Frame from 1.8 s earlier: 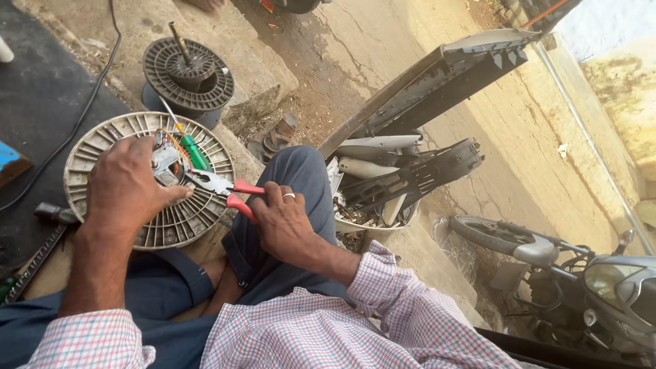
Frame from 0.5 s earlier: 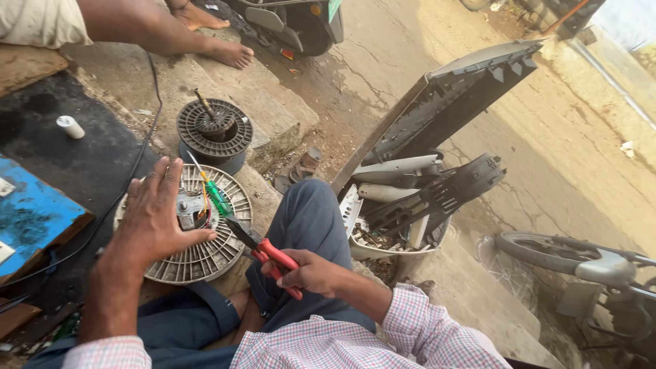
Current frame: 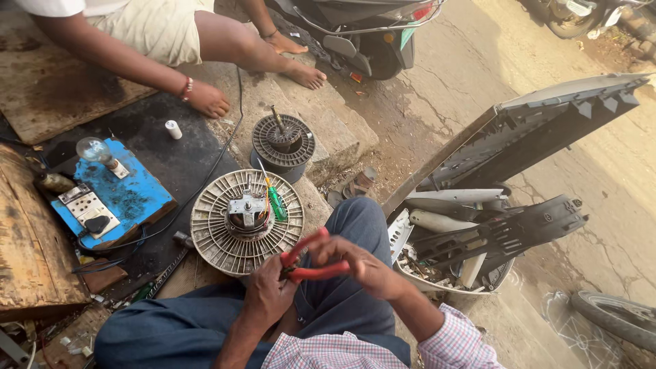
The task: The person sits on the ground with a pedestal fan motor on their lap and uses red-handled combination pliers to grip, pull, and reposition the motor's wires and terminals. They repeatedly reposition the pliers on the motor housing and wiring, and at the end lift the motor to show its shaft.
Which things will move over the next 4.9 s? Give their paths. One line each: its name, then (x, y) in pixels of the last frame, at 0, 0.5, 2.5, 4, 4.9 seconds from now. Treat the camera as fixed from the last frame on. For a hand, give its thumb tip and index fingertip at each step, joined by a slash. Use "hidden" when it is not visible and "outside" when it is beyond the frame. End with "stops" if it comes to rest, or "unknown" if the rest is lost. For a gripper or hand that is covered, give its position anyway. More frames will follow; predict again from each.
red-handled combination pliers: (299, 264) (323, 246) (276, 194) (288, 197) (277, 180)
metal fan motor with coloured wires: (248, 211) (248, 211) hidden (263, 225) (256, 228)
left hand: (300, 275)/(295, 260) (318, 284)/(299, 249) unknown
right hand: (347, 265)/(320, 261) (358, 206)/(347, 218) (307, 175)/(294, 166) (279, 197)/(288, 170) (263, 190)/(269, 154)

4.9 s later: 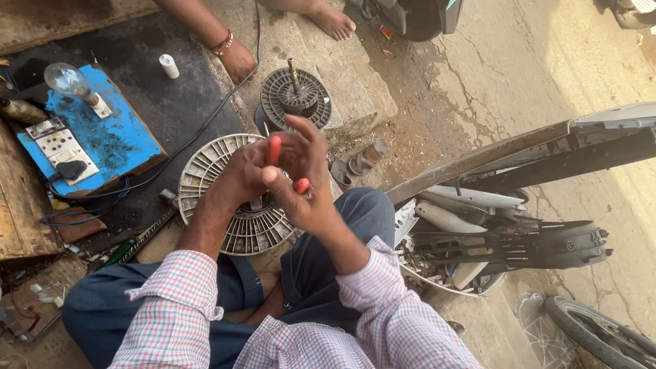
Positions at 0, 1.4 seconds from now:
red-handled combination pliers: (282, 169) (305, 186)
metal fan motor with coloured wires: (251, 203) (266, 200)
left hand: (284, 160)/(287, 154) (287, 146)/(284, 146)
right hand: (265, 180)/(278, 135) (351, 166)/(340, 157)

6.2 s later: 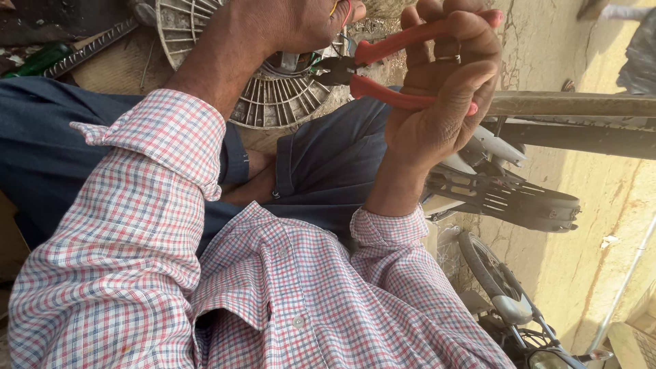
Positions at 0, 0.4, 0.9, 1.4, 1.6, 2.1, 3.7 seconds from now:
red-handled combination pliers: (377, 70) (367, 70) (369, 81) (374, 69) (368, 74) (399, 61) (376, 60)
metal fan motor with coloured wires: hidden (286, 62) (258, 58) (272, 54) (279, 57) (285, 60) hidden
right hand: (492, 83)/(451, 37) (469, 76)/(435, 45) (389, 139)/(372, 98) (418, 66)/(386, 57) (419, 48)/(406, 56) (375, 89)/(404, 65) (511, 58)/(464, 42)

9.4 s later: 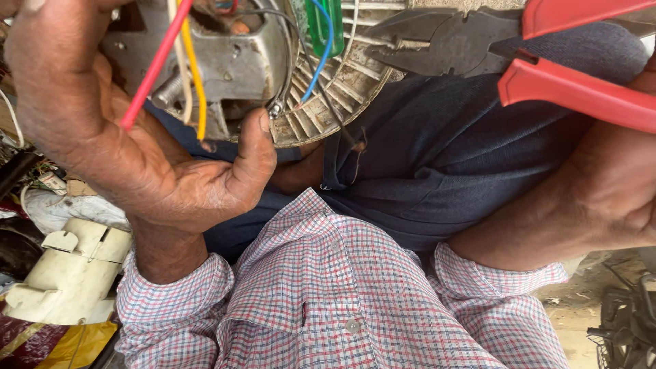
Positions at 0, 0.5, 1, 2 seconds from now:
metal fan motor with coloured wires: (210, 64) outside (206, 32) (192, 14)
left hand: (238, 131)/(106, 16) (188, 53)/outside (216, 60)/outside (135, 136)/outside

